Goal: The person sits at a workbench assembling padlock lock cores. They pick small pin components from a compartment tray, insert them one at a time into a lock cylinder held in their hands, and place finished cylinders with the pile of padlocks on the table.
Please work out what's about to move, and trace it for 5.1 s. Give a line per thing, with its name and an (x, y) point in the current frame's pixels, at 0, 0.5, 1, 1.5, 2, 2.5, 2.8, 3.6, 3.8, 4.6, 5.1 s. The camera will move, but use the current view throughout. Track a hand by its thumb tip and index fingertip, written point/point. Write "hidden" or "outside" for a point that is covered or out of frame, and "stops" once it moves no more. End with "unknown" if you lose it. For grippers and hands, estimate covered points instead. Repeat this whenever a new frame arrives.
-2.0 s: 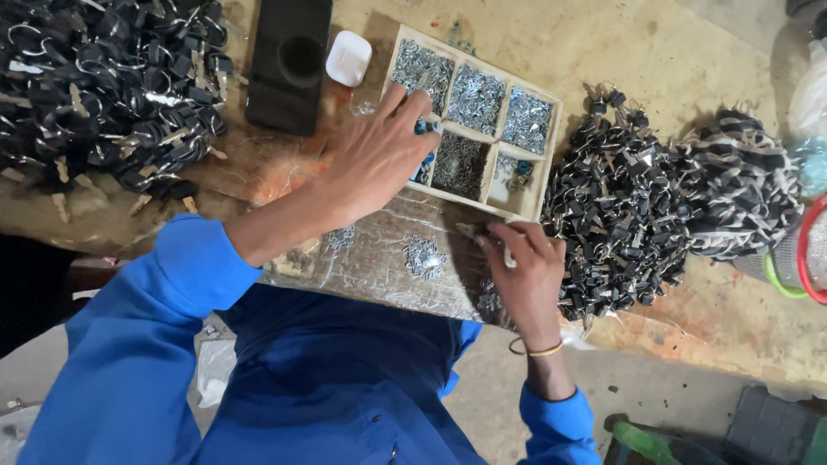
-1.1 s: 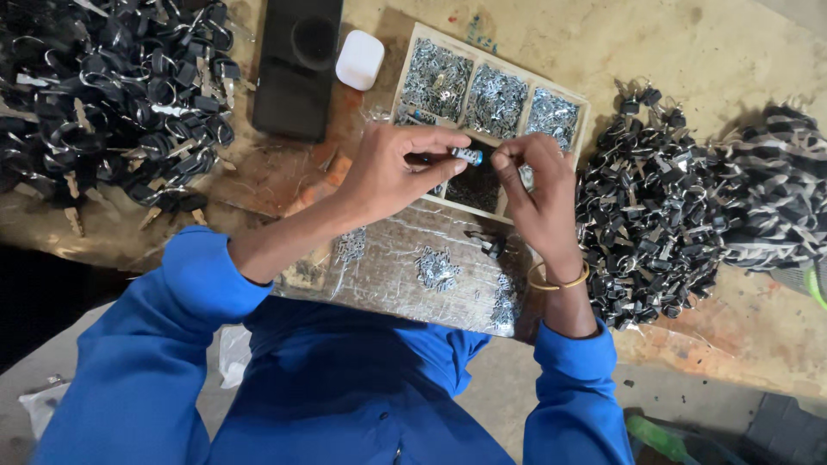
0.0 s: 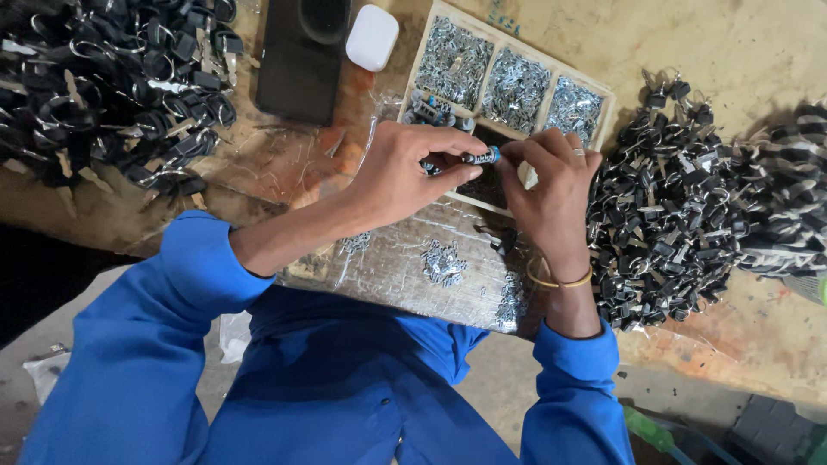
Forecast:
lock cylinder with blue cap: (482, 158) (485, 157) (486, 152) (489, 152) (492, 159) (498, 165) (496, 164) (494, 163) (495, 162) (496, 139) (506, 122)
left hand: (477, 170)/(486, 145) (486, 171)/(486, 146) (482, 167)/(482, 146) (484, 165)/(485, 144) (493, 170)/(492, 147) (499, 174)/(499, 154) (498, 174)/(496, 152) (498, 174)/(499, 153) (497, 171)/(503, 149) (494, 145)/(497, 127) (493, 127)/(497, 109)
right hand: (497, 165)/(503, 158) (501, 160)/(509, 155) (498, 165)/(505, 156) (501, 163)/(507, 154) (502, 163)/(509, 159) (512, 167)/(519, 162) (509, 167)/(514, 161) (507, 166)/(511, 161) (517, 168)/(525, 159) (511, 143)/(508, 129) (516, 142)/(524, 131)

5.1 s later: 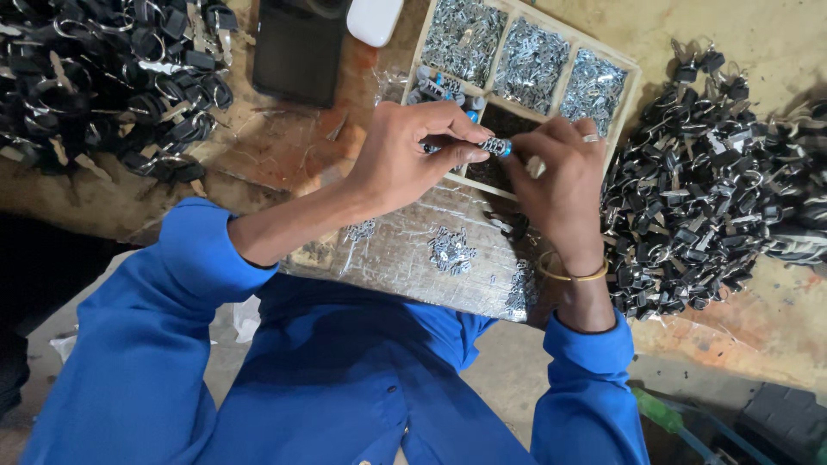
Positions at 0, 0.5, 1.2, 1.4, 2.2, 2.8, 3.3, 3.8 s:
lock cylinder with blue cap: (495, 147) (495, 146) (496, 131) (498, 129) (493, 120) (504, 67) (296, 116) (282, 235)
left hand: (483, 152)/(486, 136) (485, 150)/(485, 136) (483, 137)/(484, 120) (484, 137)/(486, 117) (481, 123)/(483, 106) (487, 79)/(484, 56) (278, 135)/(256, 97) (270, 253)/(259, 219)
right hand: (508, 158)/(516, 149) (513, 138)/(504, 135) (513, 132)/(514, 114) (514, 132)/(521, 121) (515, 128)/(503, 94) (528, 232)/(524, 204) (339, 225)/(353, 166) (358, 287)/(362, 253)

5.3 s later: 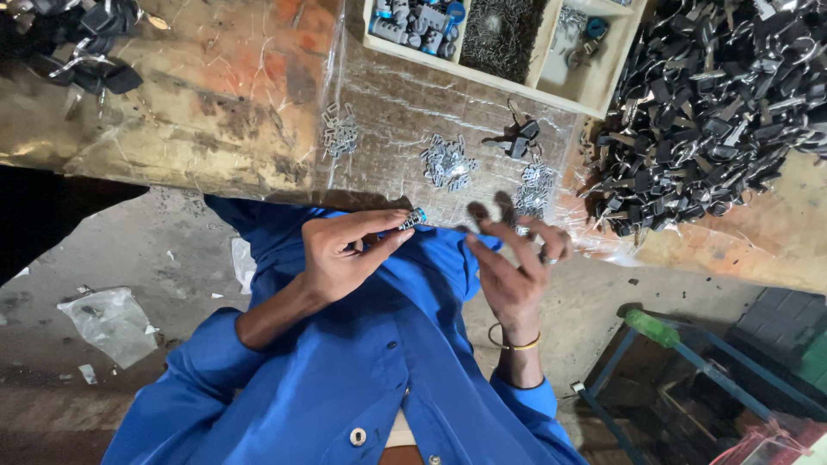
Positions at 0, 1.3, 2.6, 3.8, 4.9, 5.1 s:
lock cylinder with blue cap: (412, 220) (406, 218) (348, 201) (370, 207) (361, 201) (359, 200)
left hand: (404, 234)/(399, 216) (396, 235)/(394, 214) (342, 220)/(333, 202) (364, 223)/(356, 203) (359, 216)/(346, 200) (356, 216)/(344, 198)
right hand: (466, 242)/(467, 236) (437, 242)/(445, 237) (377, 214)/(372, 182) (390, 225)/(398, 216) (382, 213)/(408, 176) (375, 231)/(386, 189)

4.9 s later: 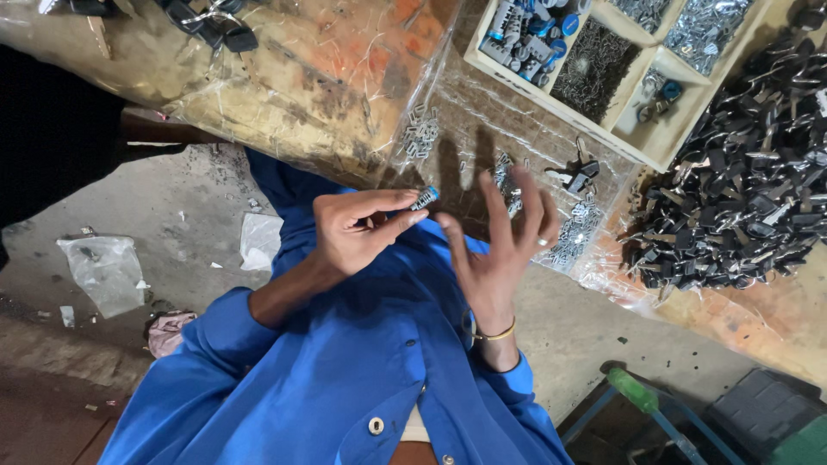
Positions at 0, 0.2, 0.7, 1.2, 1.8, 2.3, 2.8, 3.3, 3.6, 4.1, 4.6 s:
lock cylinder with blue cap: (424, 199) (422, 197) (431, 202) (407, 192) (445, 212) (451, 216) (447, 218) (452, 217) (460, 236) (468, 238) (468, 227)
black-headed keys on a ring: (580, 174) (580, 174) (580, 174) (580, 174) (580, 174) (580, 174) (580, 174) (580, 174) (580, 174) (593, 200) (504, 238)
left hand: (417, 213)/(411, 194) (415, 212)/(409, 193) (423, 215)/(419, 196) (396, 204)/(392, 186) (435, 226)/(434, 205) (428, 229)/(437, 218) (435, 231)/(434, 210) (429, 230)/(439, 214) (438, 243)/(450, 233) (467, 249)/(476, 221) (465, 235)/(469, 214)
right hand: (443, 214)/(479, 183) (430, 230)/(455, 191) (444, 220)/(453, 216) (418, 207)/(438, 181) (467, 227)/(473, 213) (450, 239)/(466, 223) (479, 244)/(487, 244) (448, 235)/(465, 228) (446, 249)/(465, 228) (576, 199)/(608, 195) (500, 244)/(508, 229)

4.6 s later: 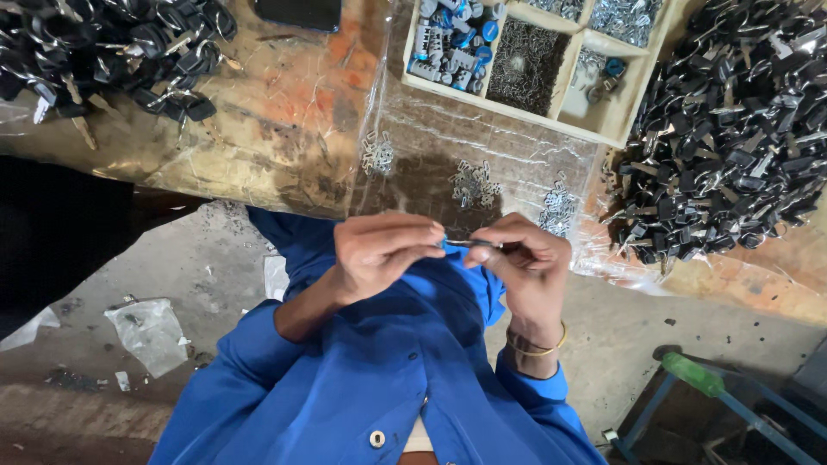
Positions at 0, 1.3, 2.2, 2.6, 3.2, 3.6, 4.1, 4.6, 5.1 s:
lock cylinder with blue cap: hidden hidden (508, 39) (509, 1) outside outside outside outside outside
left hand: (437, 249)/(434, 231) (441, 163)/(439, 142) (500, 59)/(504, 30) (502, 16)/outside outside outside outside (505, 9)/outside (509, 13)/outside
right hand: (476, 251)/(479, 236) (673, 163)/(684, 166) (515, 155)/(518, 134) (529, 56)/(540, 33) (532, 4)/outside outside outside outside (519, 5)/outside

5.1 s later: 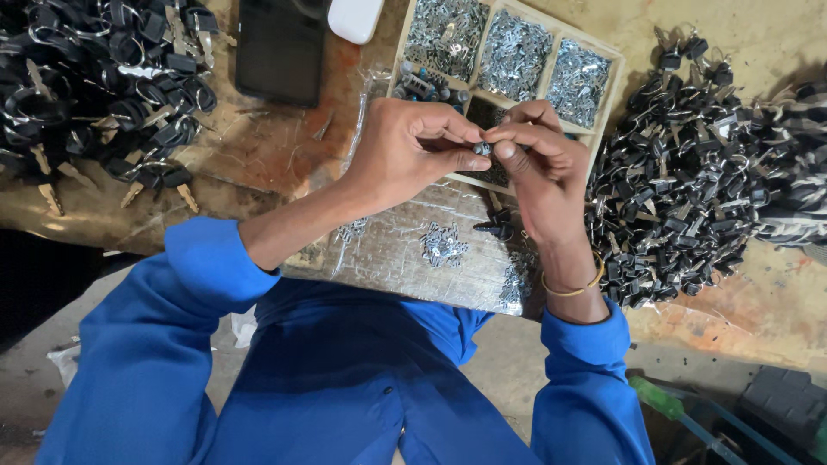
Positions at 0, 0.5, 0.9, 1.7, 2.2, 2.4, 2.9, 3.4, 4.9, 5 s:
left hand: (483, 159)/(480, 137) (478, 155)/(476, 133) (480, 160)/(480, 139) (477, 158)/(475, 139) (471, 149)/(477, 129) stops
right hand: (491, 152)/(489, 135) (487, 153)/(489, 139) (516, 148)/(520, 143) (488, 150)/(489, 140) (503, 137)/(502, 112) (490, 153)/(497, 131) (507, 131)/(512, 125) (488, 141)/(492, 131) (507, 131)/(540, 100) (509, 133)/(537, 100)

